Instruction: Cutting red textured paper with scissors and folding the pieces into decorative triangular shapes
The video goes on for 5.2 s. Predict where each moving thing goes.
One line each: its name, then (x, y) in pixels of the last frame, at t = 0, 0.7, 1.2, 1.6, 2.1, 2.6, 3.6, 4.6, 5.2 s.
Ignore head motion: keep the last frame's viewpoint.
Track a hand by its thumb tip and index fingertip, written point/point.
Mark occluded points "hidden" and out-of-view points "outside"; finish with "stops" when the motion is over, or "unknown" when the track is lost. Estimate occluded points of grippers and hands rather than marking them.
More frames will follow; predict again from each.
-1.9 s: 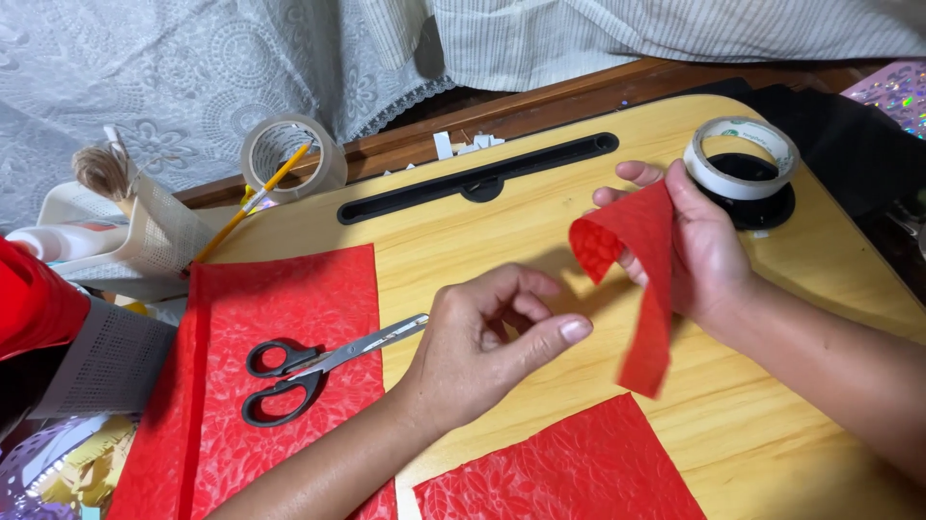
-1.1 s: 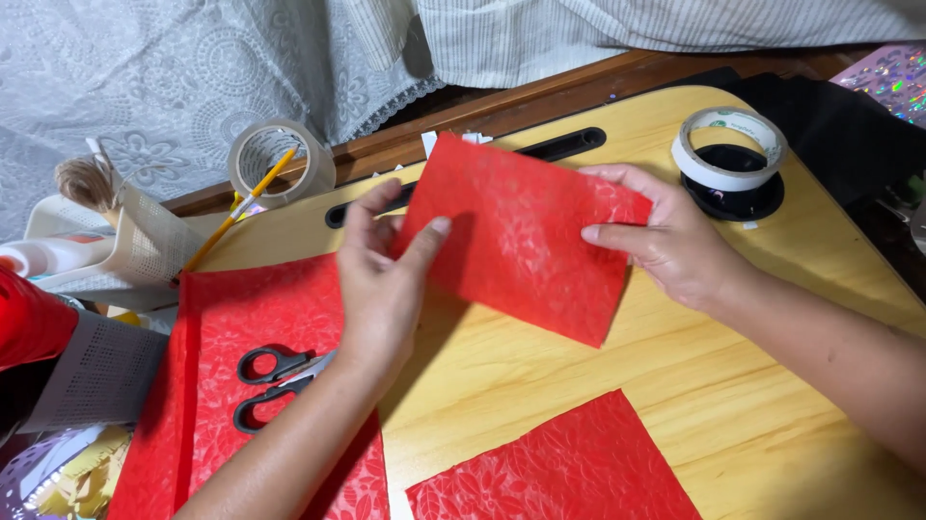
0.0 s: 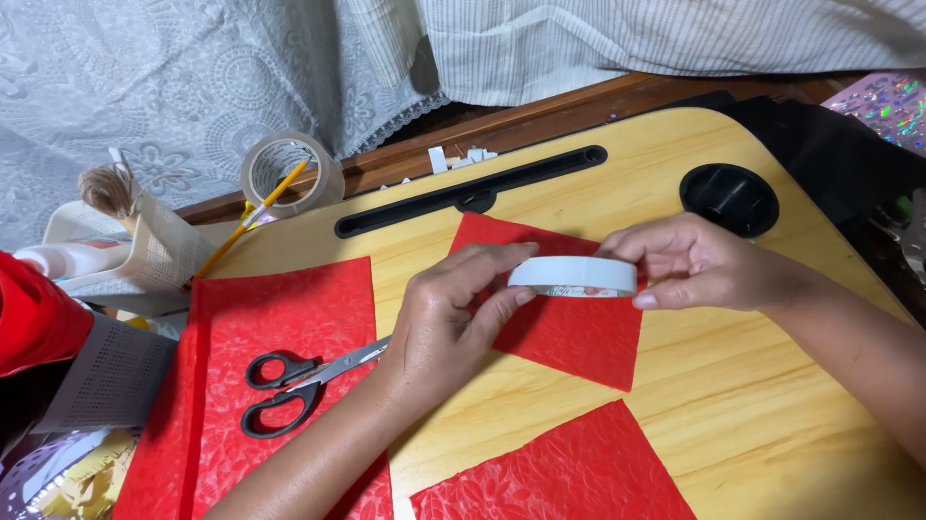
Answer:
white double-sided tape roll: (573, 276) (570, 290) (562, 313) (554, 319) (552, 309) (536, 308) (524, 326) (518, 330) (530, 311)
black-handled scissors: (310, 380) (310, 380) (310, 380) (310, 380) (318, 376) (313, 377) (372, 335) (420, 325) (346, 310)
left hand: (531, 294)/(537, 251) (523, 282)/(531, 246) (523, 283)/(527, 278) (523, 291)/(531, 269) (319, 400)/(312, 382) (284, 412)/(286, 394) (332, 381)/(356, 312) (385, 350)/(414, 327) (317, 351)/(327, 348)
right hand: (636, 304)/(603, 281) (623, 287)/(597, 253) (611, 337)/(593, 271) (587, 323)/(559, 263) (587, 293)/(556, 234) (569, 307)/(533, 218) (550, 355)/(522, 248) (538, 367)/(507, 267) (555, 338)/(533, 209)

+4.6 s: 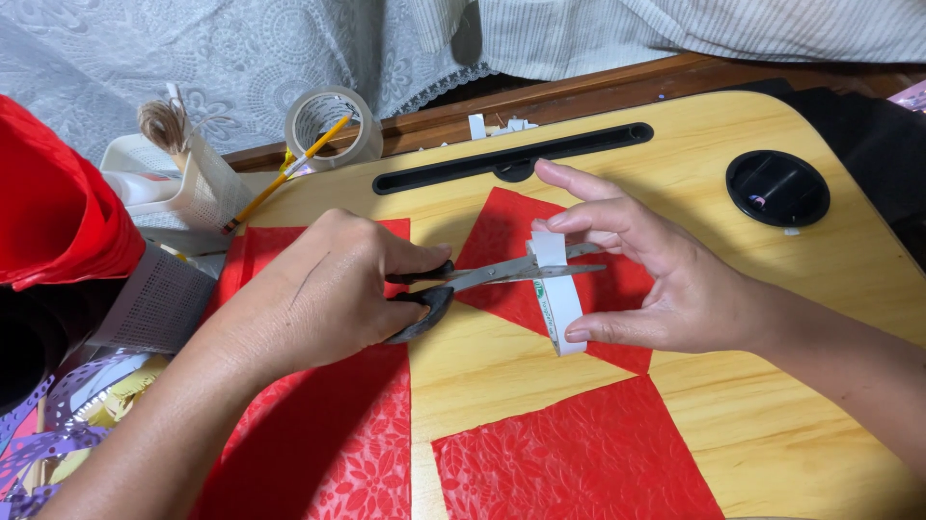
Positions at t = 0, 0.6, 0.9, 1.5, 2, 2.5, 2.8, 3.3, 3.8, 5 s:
small red textured paper sheet: (554, 277) (554, 277) (554, 277) (554, 277) (554, 277) (554, 277) (554, 277) (554, 277) (546, 241) (535, 254)
white double-sided tape roll: (557, 296) (569, 280) (713, 128) (693, 164) (706, 146) stops
black-handled scissors: (456, 285) (382, 265) (342, 270) (351, 280) stops
short white tape strip: hidden (559, 180) (695, 8) (649, 151) (644, 204) (639, 194) (629, 205) (628, 248) stops
left hand: (418, 307)/(448, 288) (351, 302)/(360, 301) (320, 306)/(301, 291) (326, 313)/(303, 301) (578, 277)/(564, 250) (624, 169)/(632, 176) (616, 182)/(613, 192) (621, 223)/(622, 234) (621, 221)/(619, 227) (617, 227)/(619, 238)
right hand: (572, 336)/(553, 232) (591, 310)/(585, 175) (682, 175)/outside (670, 159)/(652, 130) (704, 168)/(651, 173) (710, 173)/(653, 172) (685, 201)/(643, 176) (668, 229)/(649, 228) (622, 303)/(624, 175) (628, 310)/(626, 177)

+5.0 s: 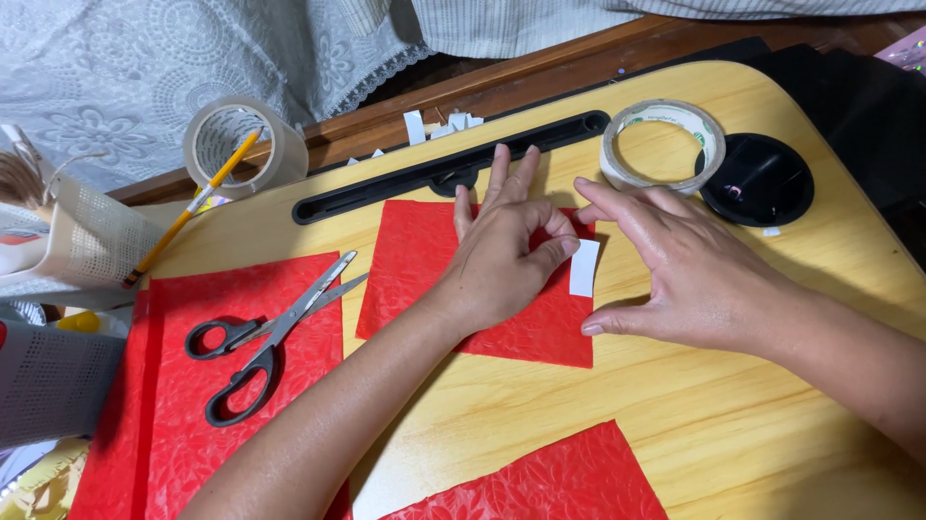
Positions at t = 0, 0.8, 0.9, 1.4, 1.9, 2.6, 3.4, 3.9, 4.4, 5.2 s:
left hand: (571, 244)/(573, 257) (575, 256)/(568, 266) (575, 256)/(568, 264) (574, 258)/(568, 263) (571, 263)/(563, 264) (585, 251)/(587, 266) (593, 314)/(595, 255) (599, 312)/(603, 198) (599, 311)/(578, 163) (609, 325)/(577, 158)
right hand: (590, 337)/(577, 183) (591, 332)/(580, 180) (592, 332)/(579, 180) (592, 334)/(580, 180) (593, 330)/(578, 183) (590, 335)/(580, 180) (583, 276)/(584, 181) (573, 255)/(571, 159) (598, 206)/(595, 166) (589, 291)/(584, 252)

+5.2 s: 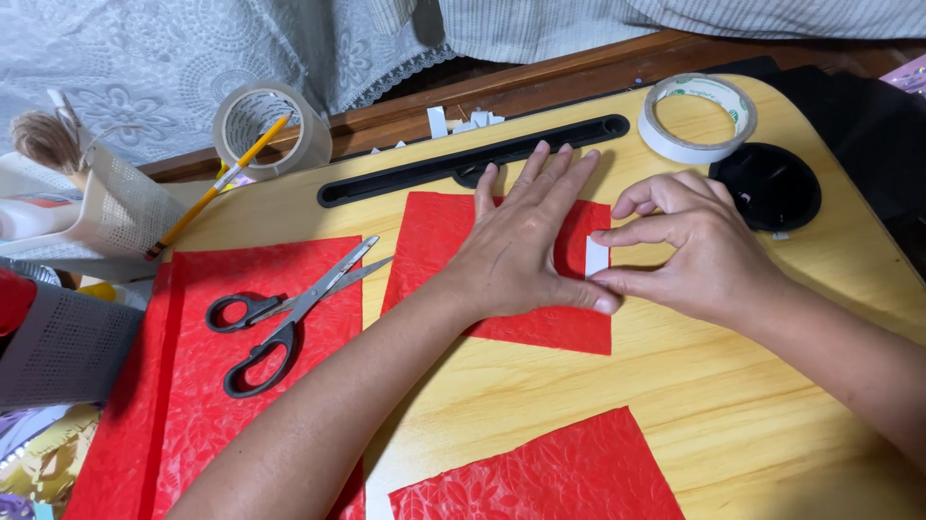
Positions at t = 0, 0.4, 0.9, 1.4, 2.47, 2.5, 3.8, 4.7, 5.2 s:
small red textured paper sheet: (501, 269) (501, 269) (501, 269) (501, 269) (524, 256) (525, 256) (530, 304) (533, 317) (537, 321)
short white tape strip: (598, 259) (598, 259) (598, 259) (598, 259) (624, 262) (626, 265) (602, 246) (610, 264) (602, 255)
left hand: (621, 312)/(597, 153) (613, 250)/(579, 135) (610, 227)/(572, 135) (569, 222)/(561, 189) (599, 215)/(594, 211) (602, 217)/(596, 211) (595, 223)/(594, 222) (600, 236)/(600, 239) (590, 231)/(596, 234)
right hand: (599, 284)/(597, 245) (596, 301)/(594, 240) (594, 303)/(601, 218) (581, 306)/(592, 284) (625, 230)/(600, 214) (622, 230)/(599, 226) (591, 264)/(601, 292) (592, 253)/(602, 283) (584, 269)/(599, 295)

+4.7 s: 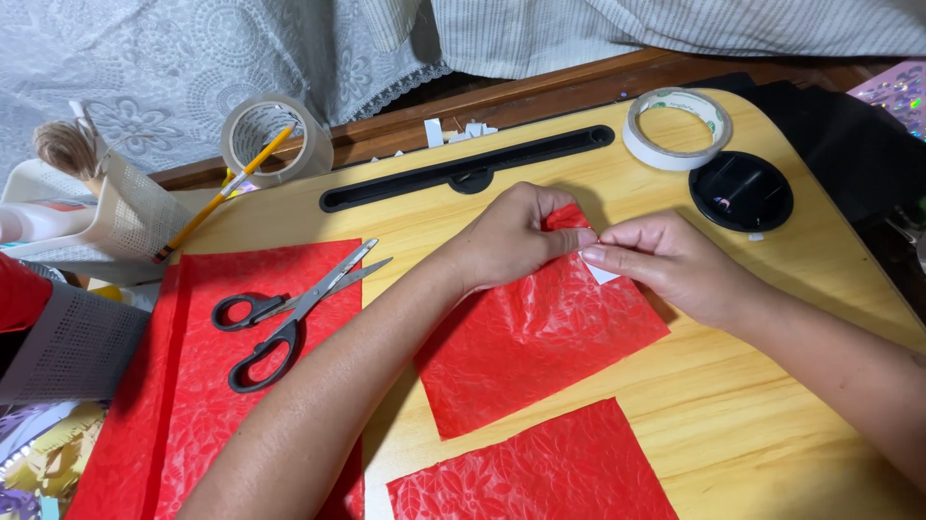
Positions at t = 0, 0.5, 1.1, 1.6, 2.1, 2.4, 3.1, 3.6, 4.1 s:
short white tape strip: (600, 264) (592, 256) (589, 247) (604, 268) (596, 260) (591, 253) stops
left hand: (591, 237)/(591, 241) (581, 233)/(587, 236) (573, 217)/(582, 235) (587, 239)/(590, 248) (584, 235)/(587, 243) (578, 229)/(585, 236) (577, 223)/(581, 235) (595, 247)/(589, 242) (581, 226)/(587, 235)
right hand: (583, 253)/(593, 281) (576, 268)/(590, 292) (584, 279)/(589, 297) (585, 260)/(591, 286) (571, 264)/(589, 289) (579, 272)/(588, 293) (584, 277)/(595, 292) (584, 264)/(589, 284) (587, 267)/(591, 282)

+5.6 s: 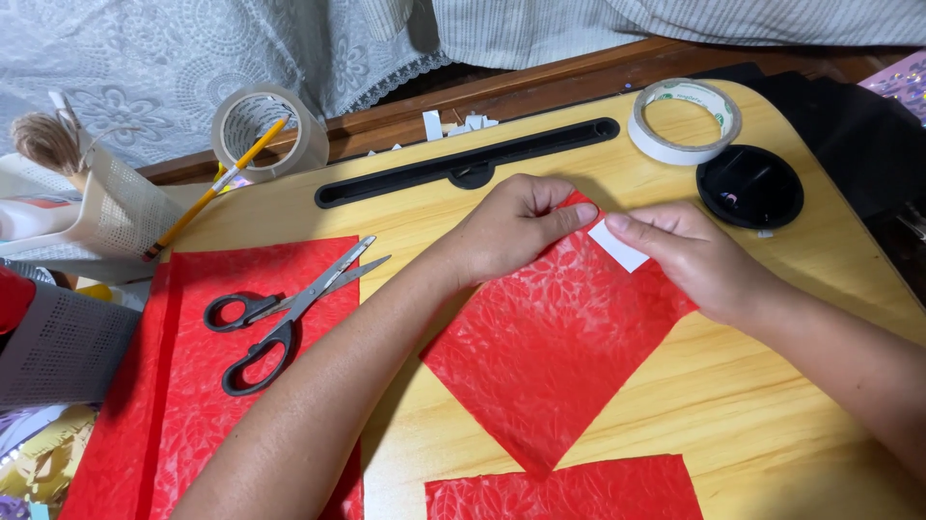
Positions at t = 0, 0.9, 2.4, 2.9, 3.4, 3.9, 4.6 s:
small red textured paper sheet: (554, 326) (548, 322) (551, 286) (550, 286) (540, 292) (540, 279) (534, 292)
short white tape strip: (619, 244) (603, 235) (601, 200) (606, 204) (611, 226) (617, 214) (614, 230)
left hand: (595, 213)/(591, 241) (595, 220)/(587, 233) (584, 169)/(555, 112) (595, 217)/(591, 224) (603, 217)/(606, 224) (602, 223)/(610, 226) (611, 239)/(599, 255)
right hand: (590, 218)/(580, 267) (583, 256)/(590, 288) (616, 236)/(596, 236) (615, 242)/(614, 252) (611, 251)/(606, 259) (620, 239)/(643, 270) (621, 251)/(667, 277)

